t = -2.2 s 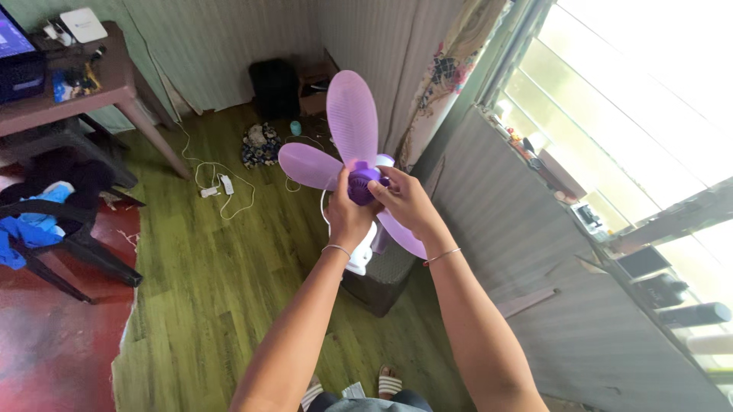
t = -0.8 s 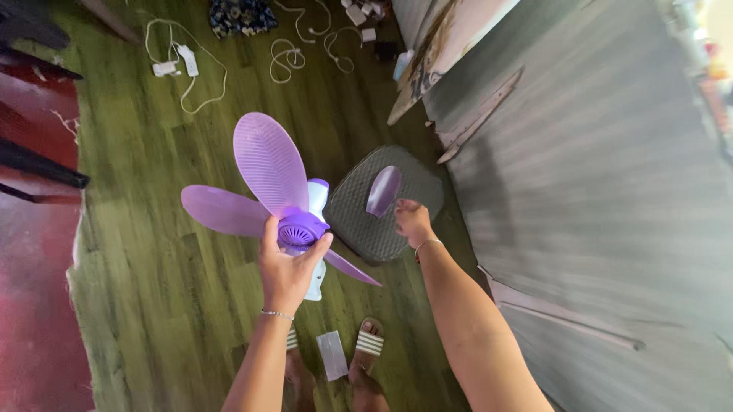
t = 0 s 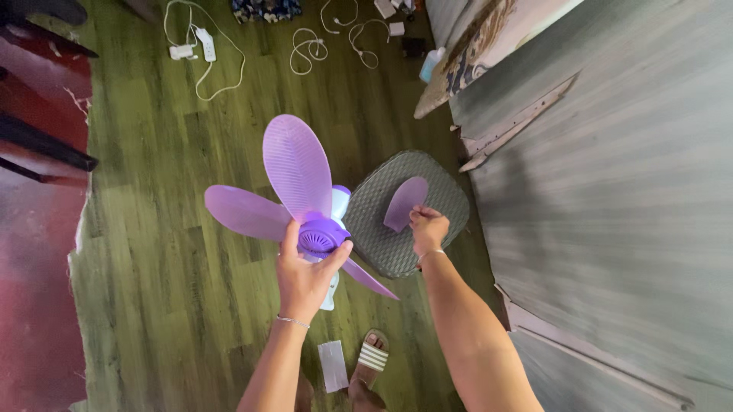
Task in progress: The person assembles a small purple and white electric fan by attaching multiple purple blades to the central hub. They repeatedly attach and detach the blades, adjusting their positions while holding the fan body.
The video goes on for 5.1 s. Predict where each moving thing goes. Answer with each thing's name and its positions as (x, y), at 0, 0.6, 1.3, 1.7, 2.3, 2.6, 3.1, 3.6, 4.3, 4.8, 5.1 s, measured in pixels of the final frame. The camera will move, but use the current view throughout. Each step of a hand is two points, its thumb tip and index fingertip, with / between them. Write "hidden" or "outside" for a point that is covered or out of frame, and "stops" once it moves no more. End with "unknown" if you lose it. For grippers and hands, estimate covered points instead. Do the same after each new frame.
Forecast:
purple and white electric fan: (318, 238) (322, 270) (307, 336) (300, 380) outside outside outside outside (341, 394) outside (414, 391)
translucent purple fan blade: (405, 204) (443, 197) (517, 252) (598, 328) (696, 361) (730, 373) outside (693, 376) outside (542, 407) outside
translucent purple fan blade: (297, 167) (285, 181) (201, 192) (147, 207) (56, 260) hidden hidden hidden hidden hidden hidden
left hand: (349, 246)/(312, 214) (361, 276)/(315, 238) (373, 361)/(297, 278) outside/(294, 304) outside/(316, 372) outside/(312, 368) outside/(304, 378) outside outside/(298, 342) unknown
right hand: (411, 211)/(414, 206) (447, 213)/(450, 209) (500, 302)/(531, 232) (675, 341)/(602, 254) outside unknown

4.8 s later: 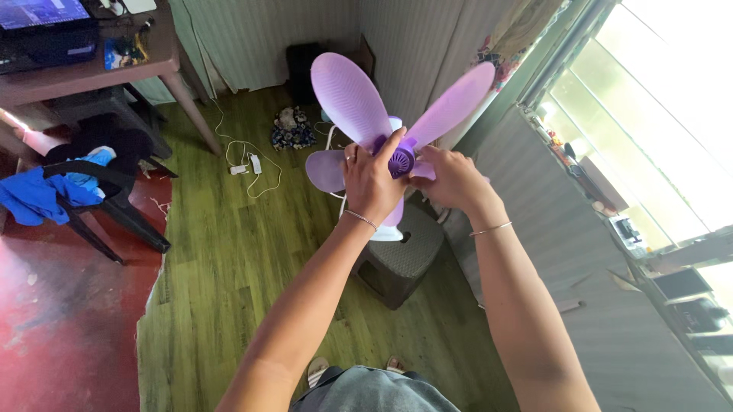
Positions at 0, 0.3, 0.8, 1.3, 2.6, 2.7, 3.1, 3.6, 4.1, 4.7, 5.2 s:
purple and white electric fan: (396, 160) (400, 160) (409, 164) (412, 170) (395, 163) (394, 159) (397, 153) (423, 142) (429, 150) (446, 127) (415, 138)
translucent purple fan blade: (433, 172) (451, 181) (460, 185) (472, 191) (420, 213) (416, 209) (414, 213) (428, 210) (437, 217) (435, 196) (409, 214)
translucent purple fan blade: (454, 105) (460, 115) (477, 120) (477, 124) (474, 157) (473, 162) (476, 159) (513, 165) (519, 170) (531, 163) (490, 176)
left hand: (411, 176)/(402, 128) (409, 179)/(412, 134) (408, 167)/(414, 137) (406, 153)/(418, 140) (384, 111)/(400, 103) (386, 106)/(403, 100) (397, 96)/(412, 93) (385, 89)/(392, 79) (329, 80)/(340, 68) (361, 147)/(361, 141) (429, 148)/(387, 120)
right hand: (412, 184)/(419, 157) (404, 161)/(419, 150) (418, 159)/(450, 148) (413, 161)/(449, 149) (431, 164)/(419, 148) (428, 162)/(417, 146) (414, 164)/(424, 131) (434, 154)/(448, 128) (442, 162)/(453, 138) (458, 140)/(474, 119) (427, 154)/(442, 135)

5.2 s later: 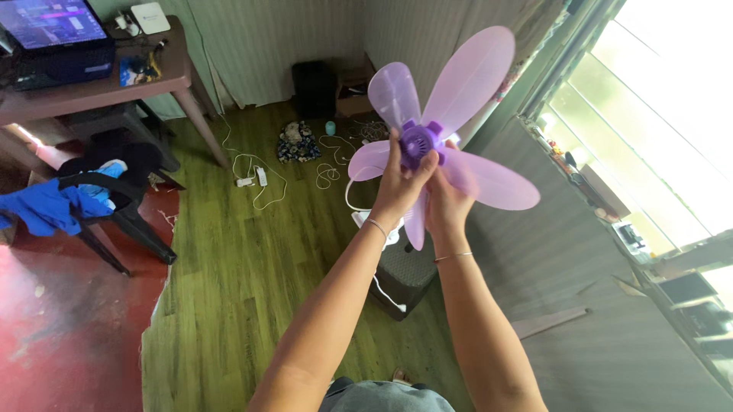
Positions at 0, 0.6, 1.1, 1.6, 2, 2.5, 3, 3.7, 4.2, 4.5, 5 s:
purple and white electric fan: (419, 147) (378, 151) (376, 151) (372, 155) (378, 164) (390, 172) (368, 162) (391, 156) (388, 150) (387, 161) (390, 160)
translucent purple fan blade: (415, 220) (387, 216) (378, 219) (352, 215) (332, 211) (337, 209) (351, 211) (371, 213) (366, 208) (351, 205) (359, 206)
translucent purple fan blade: (493, 181) (436, 185) (419, 185) (410, 198) (406, 219) (408, 230) (396, 223) (394, 214) (375, 210) (372, 218) (377, 217)
left hand: (432, 155)/(391, 130) (399, 150)/(369, 138) (395, 143)/(373, 135) (395, 154)/(366, 139) (402, 170)/(373, 143) (407, 188)/(390, 151) (390, 169)/(367, 144) (392, 142)/(393, 133) (383, 137)/(390, 133) (390, 153)/(392, 144) (392, 150)/(397, 140)
right hand: (431, 161)/(445, 143) (461, 173)/(461, 152) (427, 186)/(422, 181) (409, 199)/(419, 183) (429, 167)/(424, 132) (416, 178)/(412, 167) (451, 173)/(482, 129) (395, 177)/(402, 170) (402, 173)/(410, 167) (405, 191)/(408, 179) (406, 187)/(414, 178)

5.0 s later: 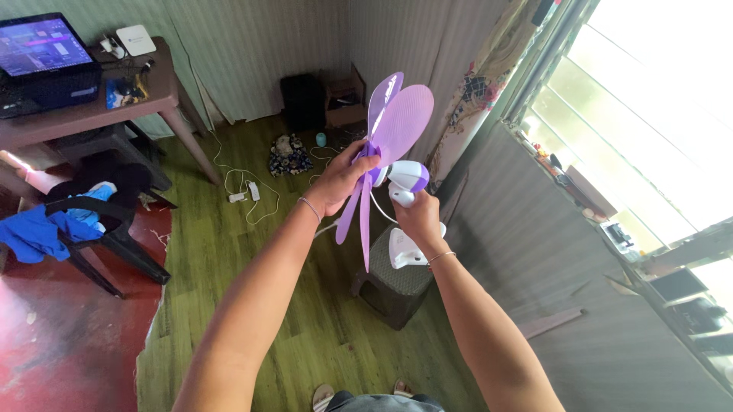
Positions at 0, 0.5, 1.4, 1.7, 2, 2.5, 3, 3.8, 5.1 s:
purple and white electric fan: (376, 168) (376, 166) (401, 175) (402, 174) (396, 180) (371, 182) (370, 183) (355, 175) (326, 206)
translucent purple fan blade: (347, 215) (361, 223) (392, 234) (398, 238) (402, 244) hidden hidden (341, 224) (321, 241)
translucent purple fan blade: (365, 225) (367, 219) (436, 228) (448, 218) (437, 207) (394, 206) (394, 220) (393, 241) (397, 259)
left hand: (376, 158)/(381, 149) (370, 153)/(381, 151) (414, 168)/(403, 163) (421, 170)/(401, 163) (418, 174)/(387, 169) (389, 179)/(364, 175) (382, 183)/(368, 173) (364, 172)/(356, 166) (336, 203)/(325, 200)
right hand: (394, 195)/(400, 185) (396, 191)/(404, 183) (431, 199)/(433, 187) (466, 172)/(448, 181) (426, 209)/(432, 198) (391, 202)/(395, 202) (380, 207)/(384, 207) (374, 195)/(370, 200) (399, 268)/(400, 269)

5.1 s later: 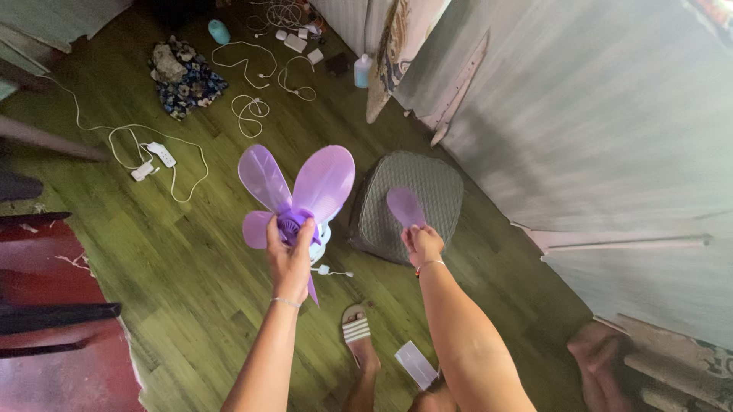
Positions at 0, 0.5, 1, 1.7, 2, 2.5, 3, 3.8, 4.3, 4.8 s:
purple and white electric fan: (294, 227) (300, 229) (304, 227) (328, 214) (340, 215) (432, 211) (534, 215) (503, 274) (463, 310) (427, 285)
translucent purple fan blade: (312, 287) (318, 290) (332, 299) (331, 308) (332, 309) (396, 298) (492, 305) (540, 349) (521, 363) (488, 308)
left hand: (308, 222)/(287, 210) (315, 224)/(293, 213) (320, 223)/(293, 208) (341, 244)/(290, 184) (320, 278)/(268, 200) (200, 314)/(223, 304) (240, 321)/(233, 268) (529, 361)/(414, 157) (529, 382)/(448, 213) (475, 319)/(431, 243)
right hand: (413, 226)/(414, 224) (413, 223)/(416, 214) (393, 199)/(385, 179) (370, 186)/(347, 177) (398, 170)/(355, 164) (522, 139)/(447, 122) (661, 104)/(535, 113) (596, 171)/(474, 202) (502, 239)/(425, 239) (486, 307)/(461, 207)

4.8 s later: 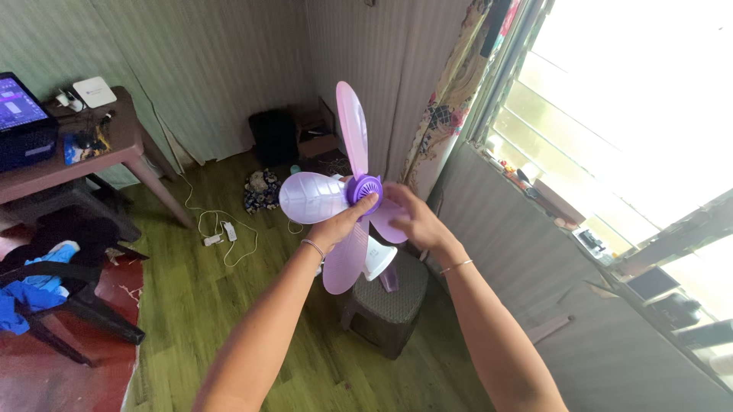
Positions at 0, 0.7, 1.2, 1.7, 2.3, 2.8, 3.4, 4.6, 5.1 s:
purple and white electric fan: (365, 193) (368, 191) (366, 197) (364, 206) (372, 212) (366, 215) (353, 238) (362, 248) (359, 243)
translucent purple fan blade: (389, 221) (406, 214) (405, 217) (401, 224) (409, 227) (388, 230) hidden hidden hidden
left hand: (376, 198)/(371, 188) (380, 198)/(371, 182) (371, 195)/(368, 187) (369, 204)/(364, 195) (377, 209)/(372, 202) (375, 215)/(364, 201) (382, 232)/(352, 204) (392, 244)/(369, 218) (390, 243)/(356, 212)
right hand: (389, 222)/(385, 183) (378, 215)/(388, 197) (375, 216)/(386, 202) (378, 221)/(381, 207) (383, 217)/(390, 213) (386, 242)/(380, 213) (346, 183)/(359, 155) (363, 193)/(365, 183) (353, 197)/(361, 175)

